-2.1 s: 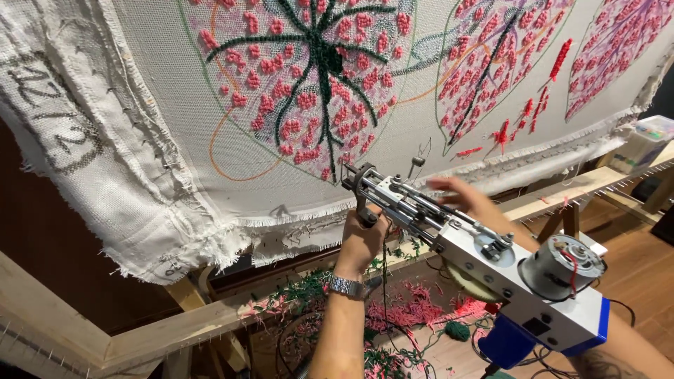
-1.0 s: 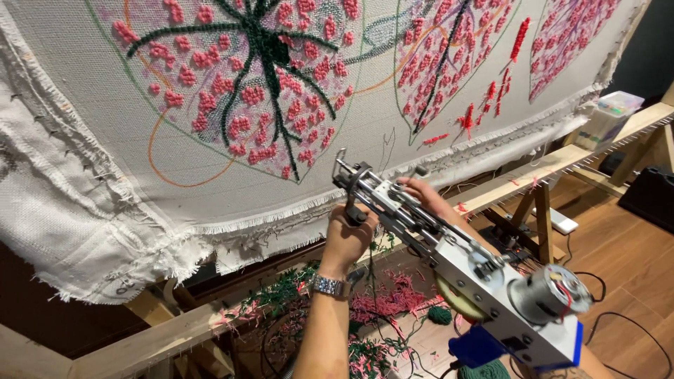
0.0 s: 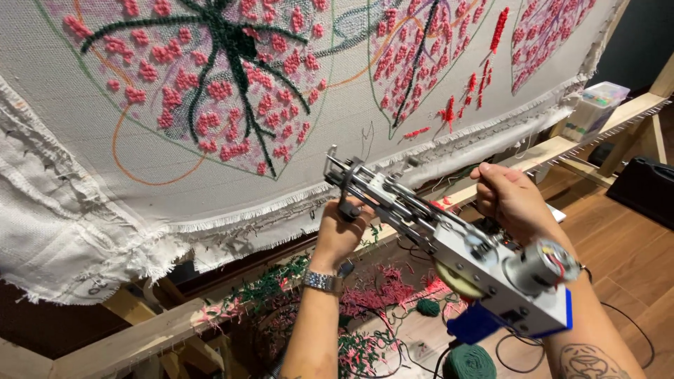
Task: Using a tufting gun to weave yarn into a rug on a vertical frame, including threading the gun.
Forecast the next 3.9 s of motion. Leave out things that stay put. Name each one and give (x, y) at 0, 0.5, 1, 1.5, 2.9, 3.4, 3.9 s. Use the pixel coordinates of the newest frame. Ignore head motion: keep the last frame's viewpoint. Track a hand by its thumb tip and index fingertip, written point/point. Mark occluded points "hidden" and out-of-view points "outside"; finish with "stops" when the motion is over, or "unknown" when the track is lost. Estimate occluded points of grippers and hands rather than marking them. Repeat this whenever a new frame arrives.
silver tufting gun with blue handle: (460, 253) (423, 186) (436, 149) (487, 153) outside outside outside
left hand: (369, 211)/(368, 210) (339, 198)/(344, 200) (353, 195)/(362, 199) (424, 190)/(426, 194) outside outside outside
right hand: (483, 167)/(475, 178) (525, 178)/(516, 173) (530, 185)/(505, 197) (499, 204)/(503, 213) outside outside outside

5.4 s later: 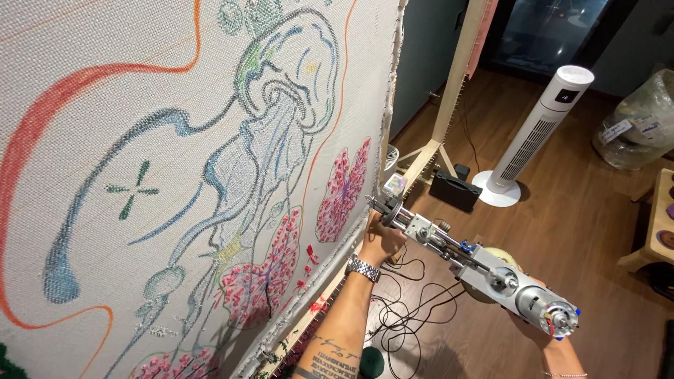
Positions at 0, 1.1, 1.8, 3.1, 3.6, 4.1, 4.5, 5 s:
silver tufting gun with blue handle: (484, 272) (482, 271) (441, 284) (406, 287) (418, 292) (426, 291) (388, 259) (290, 295)
left hand: (398, 229)/(392, 233) (393, 237)/(392, 240) (363, 244)/(367, 238) (325, 276)/(319, 279) (337, 272)/(331, 275) (349, 265)/(342, 265) (323, 220)/(325, 216) (323, 223)/(320, 239)
right hand: (496, 344)/(493, 320) (493, 312)/(491, 279) (463, 324)/(457, 296) (433, 327)/(425, 310) (441, 339)/(436, 322) (448, 347)/(439, 332) (415, 311)/(409, 298) (537, 215)/(536, 204)

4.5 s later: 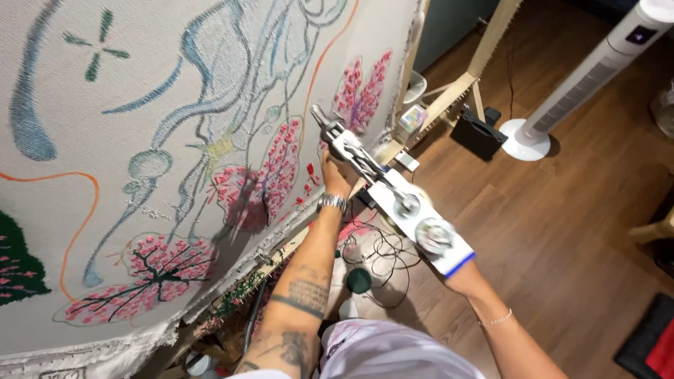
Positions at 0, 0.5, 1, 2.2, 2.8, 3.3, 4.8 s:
silver tufting gun with blue handle: (398, 198) (297, 223) (299, 231) (364, 239) (438, 241) (456, 194) (668, 187)
dark green yarn strand: hidden (519, 195) (506, 176) (517, 208) (639, 222) (641, 198) outside
left hand: (336, 153)/(339, 148) (336, 156)/(331, 172) (338, 172)/(333, 185) (407, 222)/(403, 226) (521, 215)/(516, 218) (550, 172)/(547, 177) outside
right hand: (417, 251)/(414, 238) (574, 168)/(576, 156) (546, 157)/(536, 158) (578, 228)/(563, 230) outside outside outside

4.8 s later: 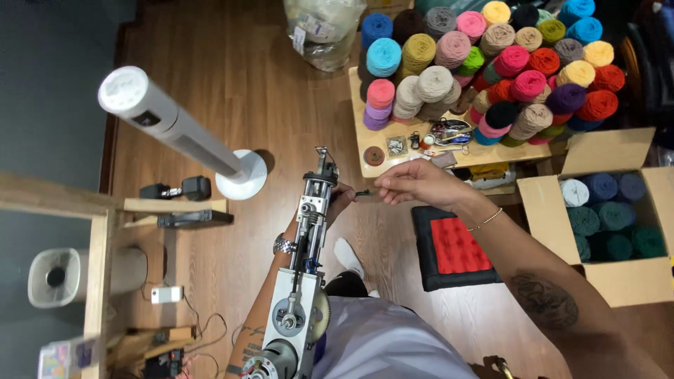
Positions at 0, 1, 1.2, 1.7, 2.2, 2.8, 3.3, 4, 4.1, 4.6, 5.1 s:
silver tufting gun with blue handle: (298, 290) (303, 205) (316, 193) (314, 182) (308, 205) (302, 277) outside outside outside outside outside
dark green yarn strand: (363, 193) (357, 173) (364, 171) (360, 165) (345, 162) (290, 198) (243, 321) outside outside outside outside
metal scissors: hidden (428, 173) (428, 173) (452, 177) (428, 170) (318, 173) (278, 257) outside outside outside outside
left hand: (351, 196)/(350, 196) (350, 171)/(352, 179) (358, 168)/(360, 175) (354, 163)/(356, 170) (337, 161)/(343, 169) (287, 205)/(293, 208) (242, 332)/(249, 328) outside outside outside outside
right hand: (388, 182)/(378, 186) (433, 194)/(435, 195) (439, 180)/(437, 178) (460, 183)/(461, 181) (431, 175)/(432, 172) (322, 179)/(324, 185) (285, 252)/(290, 264) outside outside outside outside

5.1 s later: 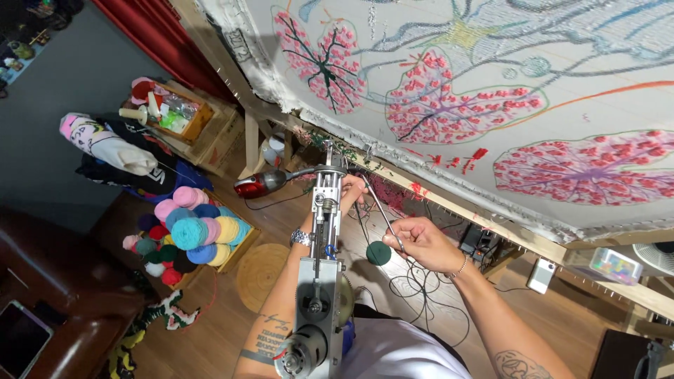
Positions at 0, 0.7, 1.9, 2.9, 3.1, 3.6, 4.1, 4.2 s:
right hand: (387, 240)/(395, 251) (383, 236)/(388, 248) (378, 235)/(385, 245) (378, 232)/(386, 240) (376, 236)/(392, 244) stops

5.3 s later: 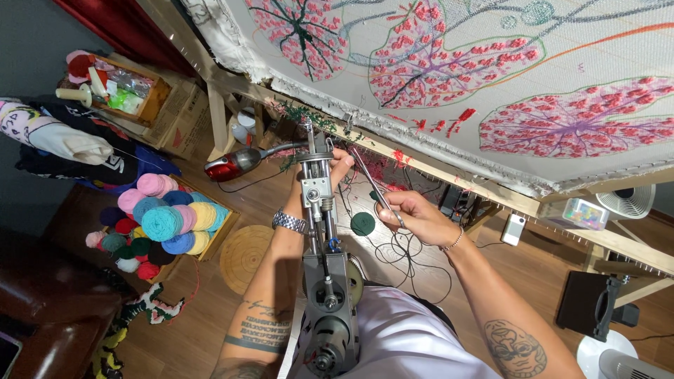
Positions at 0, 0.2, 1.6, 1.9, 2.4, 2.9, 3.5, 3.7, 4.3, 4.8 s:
silver tufting gun with blue handle: (326, 276) (327, 277) (323, 276) (323, 277) (317, 273) (321, 261) (321, 240) (322, 245) (350, 281) (367, 186)
dark green yarn strand: (351, 168) (351, 168) (348, 167) (348, 168) (347, 176) (360, 187) (366, 210) (365, 211) (376, 192) hidden
metal scissors: (378, 189) (377, 189) (374, 192) (373, 192) (384, 185) (458, 216) (476, 199) hidden hidden hidden
left hand: (350, 160)/(345, 157) (351, 160)/(348, 159) (347, 160)/(347, 158) (347, 161)/(347, 159) (346, 165)/(344, 165) (356, 175)/(356, 176) (359, 205)/(361, 206) (359, 208)/(361, 209) (374, 184)/(374, 185) (292, 156)/(288, 161)
right hand: (379, 216)/(388, 223) (378, 217)/(389, 224) (377, 223)/(397, 227) (377, 223)/(394, 228) (390, 211)/(394, 205) (468, 223)/(461, 215) (489, 205)/(487, 197) (485, 206)/(485, 204) (379, 204)/(371, 182) (419, 245)/(412, 203)

